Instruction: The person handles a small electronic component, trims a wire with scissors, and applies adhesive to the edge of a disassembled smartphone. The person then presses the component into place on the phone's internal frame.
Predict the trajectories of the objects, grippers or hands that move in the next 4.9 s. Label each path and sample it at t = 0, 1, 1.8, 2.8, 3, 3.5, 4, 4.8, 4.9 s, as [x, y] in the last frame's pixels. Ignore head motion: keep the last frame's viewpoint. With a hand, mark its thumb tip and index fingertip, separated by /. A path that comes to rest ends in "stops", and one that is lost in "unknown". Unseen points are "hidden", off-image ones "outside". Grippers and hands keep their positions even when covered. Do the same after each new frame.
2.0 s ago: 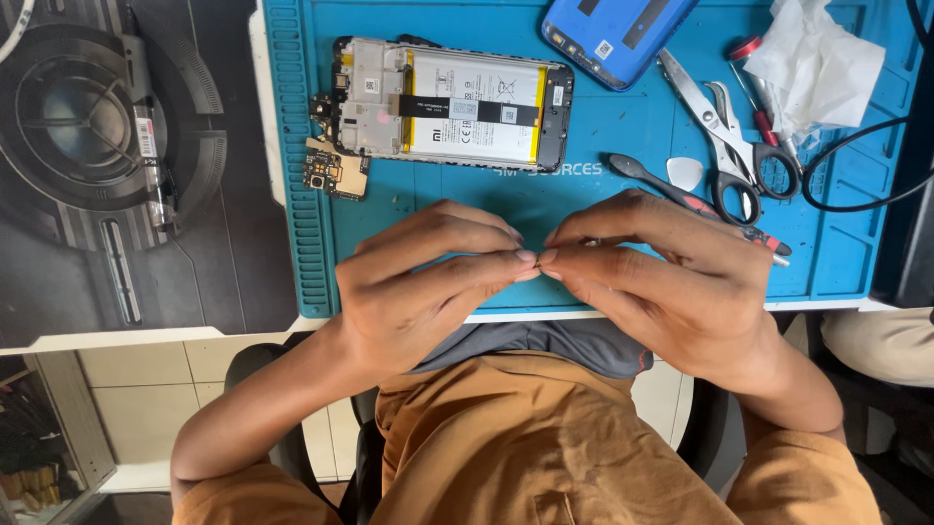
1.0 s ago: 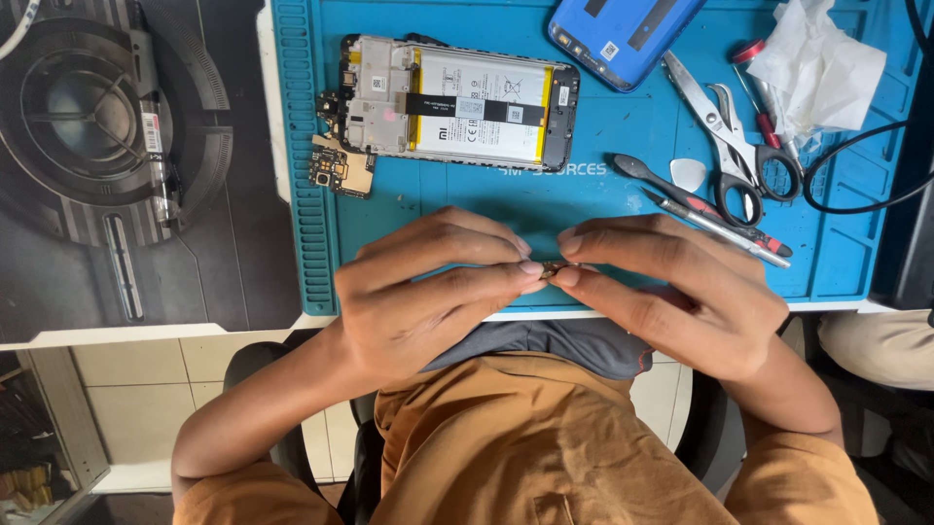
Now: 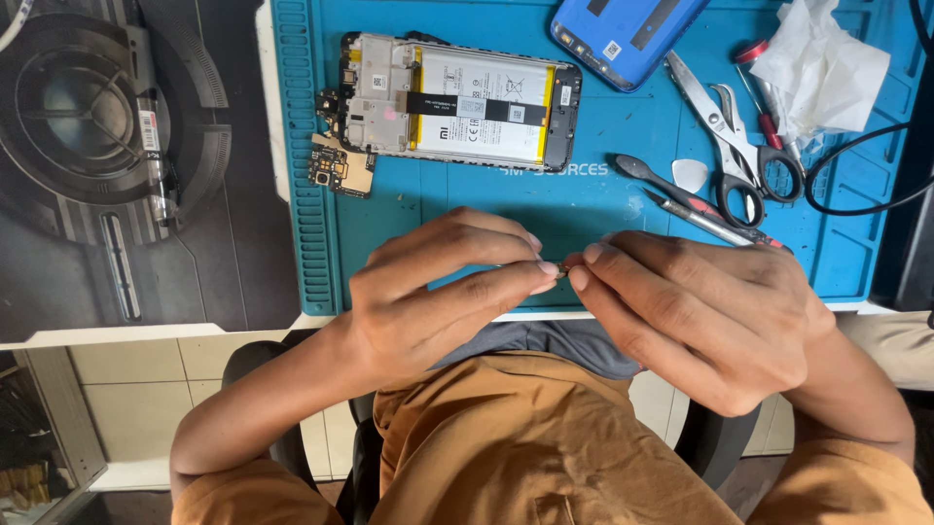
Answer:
small black and gold flex cable: [562, 271] [564, 274] [565, 276] [580, 274] [582, 277] [584, 280] [584, 279] [595, 285] [596, 283]
left hand: [541, 287]/[550, 263] [546, 287]/[551, 264] [549, 290]/[551, 268] [553, 307]/[556, 275] [552, 302]/[556, 277] [549, 321]/[558, 284] [543, 318]/[551, 284] [557, 323]/[571, 282] [555, 323]/[568, 279]
right hand: [592, 256]/[586, 257] [601, 269]/[583, 261] [599, 264]/[592, 267] [589, 270]/[579, 286] [591, 273]/[582, 290] [595, 278]/[588, 292] [600, 279]/[590, 288] [605, 286]/[594, 292] [599, 286]/[606, 286]

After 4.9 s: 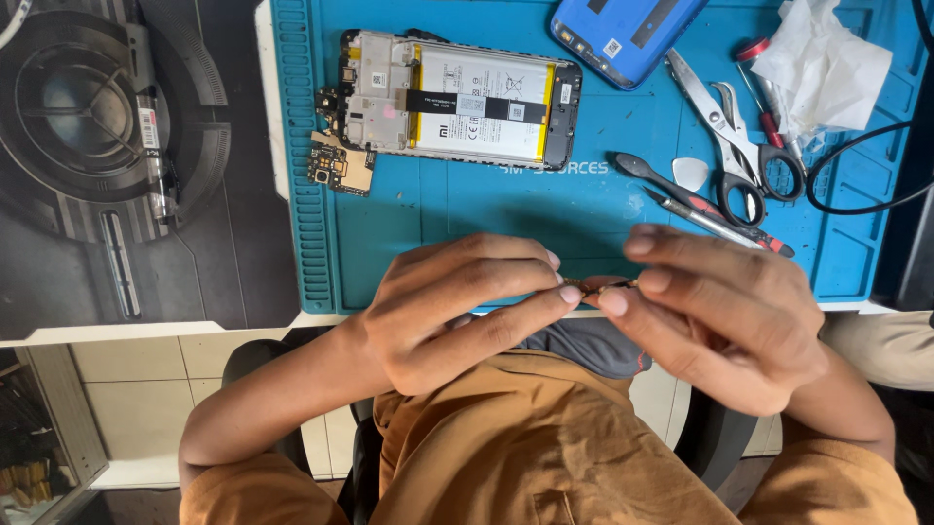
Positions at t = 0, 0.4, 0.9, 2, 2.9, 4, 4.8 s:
small black and gold flex cable: [604, 289] [591, 282] [597, 313] [596, 270] [600, 268] [606, 263] [618, 247]
left hand: [562, 329]/[576, 284] [551, 313]/[555, 283] [576, 337]/[565, 301] [573, 283]/[564, 269] [578, 286]/[568, 271] [567, 276]/[572, 263] [588, 251]/[584, 242]
right hand: [605, 290]/[613, 291] [600, 286]/[622, 275] [631, 317]/[628, 328] [604, 270]/[607, 259] [599, 269]/[608, 263] [616, 265]/[607, 264] [647, 263]/[628, 236]

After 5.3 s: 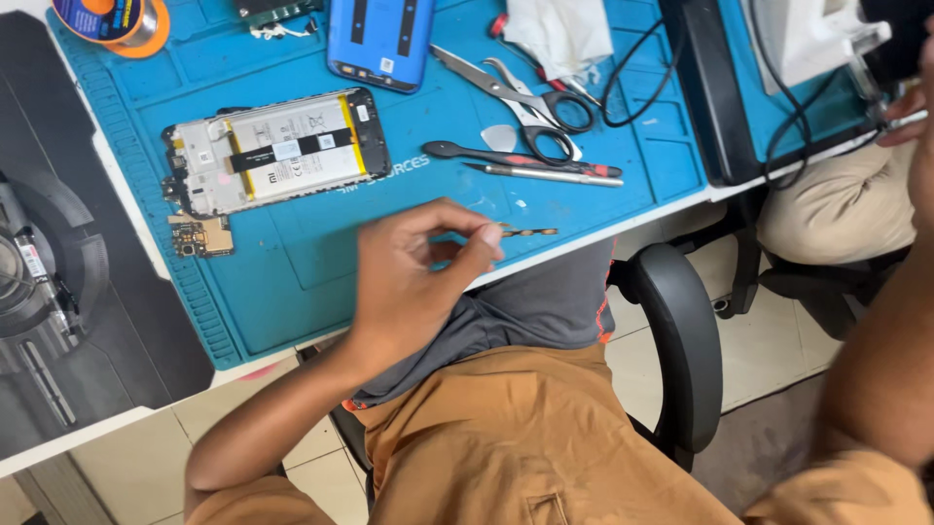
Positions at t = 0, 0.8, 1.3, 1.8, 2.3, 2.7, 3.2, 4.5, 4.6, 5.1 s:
small black and gold flex cable: [528, 232] [824, 144] [878, 65] [872, 31] [884, 40] [886, 42] [850, 80] [493, 280] [474, 274] [438, 273]
left hand: [492, 235]/[496, 237] [791, 133]/[777, 139] [860, 60]/[850, 51] [847, 22]/[838, 17] [850, 27]/[844, 20] [848, 30]/[842, 23] [848, 63]/[836, 57] [483, 276]/[474, 291] [466, 285]/[469, 289] [422, 292]/[435, 290]
right hand: [908, 71]/[887, 68] [904, 52]/[892, 47] [890, 54]/[870, 48] [895, 35]/[870, 52] [886, 68]/[853, 84] [894, 68]/[858, 86] [851, 76]/[837, 91] [501, 290]/[537, 185] [483, 288]/[526, 190] [445, 286]/[486, 205]

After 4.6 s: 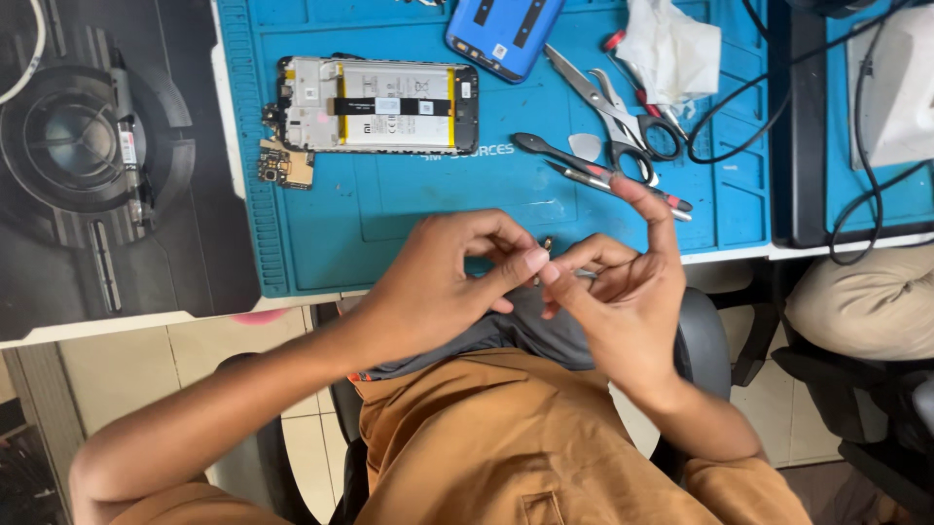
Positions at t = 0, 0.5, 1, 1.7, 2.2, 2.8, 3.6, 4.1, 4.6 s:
small black and gold flex cable: [546, 251] [507, 244] [497, 249] [499, 249] [493, 255] [493, 257] [505, 249] stops
left hand: [546, 257]/[539, 264] [495, 255]/[501, 259] [481, 261]/[483, 271] [466, 255]/[469, 267] [461, 259]/[463, 268] [464, 260]/[471, 258] [479, 246]/[482, 246] stops
right hand: [549, 268]/[612, 183] [508, 259]/[565, 190] [552, 226]/[555, 204] [530, 244]/[524, 247] [526, 253]/[518, 258] [522, 255]/[516, 257] [534, 248]/[528, 252] stops

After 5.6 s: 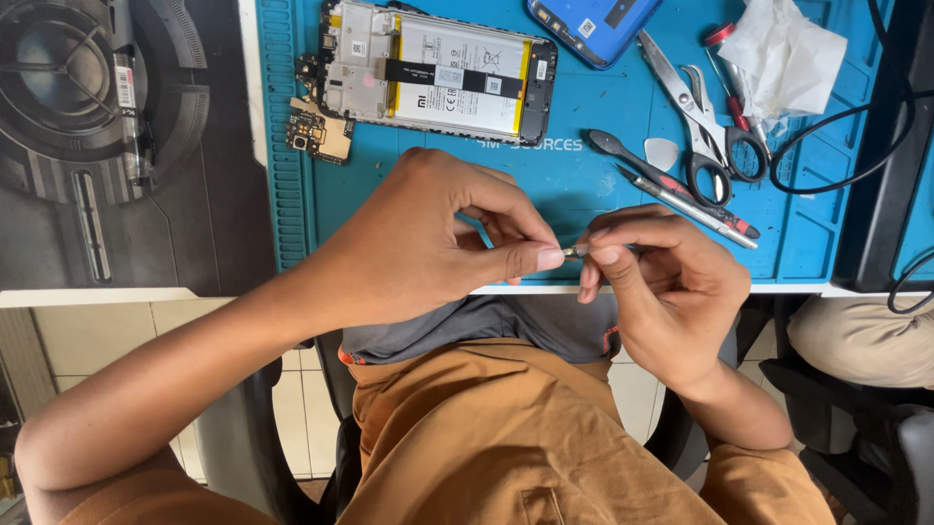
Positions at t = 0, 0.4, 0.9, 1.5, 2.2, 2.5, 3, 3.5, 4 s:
right hand: [603, 247]/[603, 239] [602, 241]/[605, 240] [590, 247]/[595, 241] [588, 248]/[589, 232] [589, 246]/[588, 232] [586, 246]/[584, 232] [584, 247]/[581, 235] [590, 249]/[583, 229] [576, 255]/[574, 241]

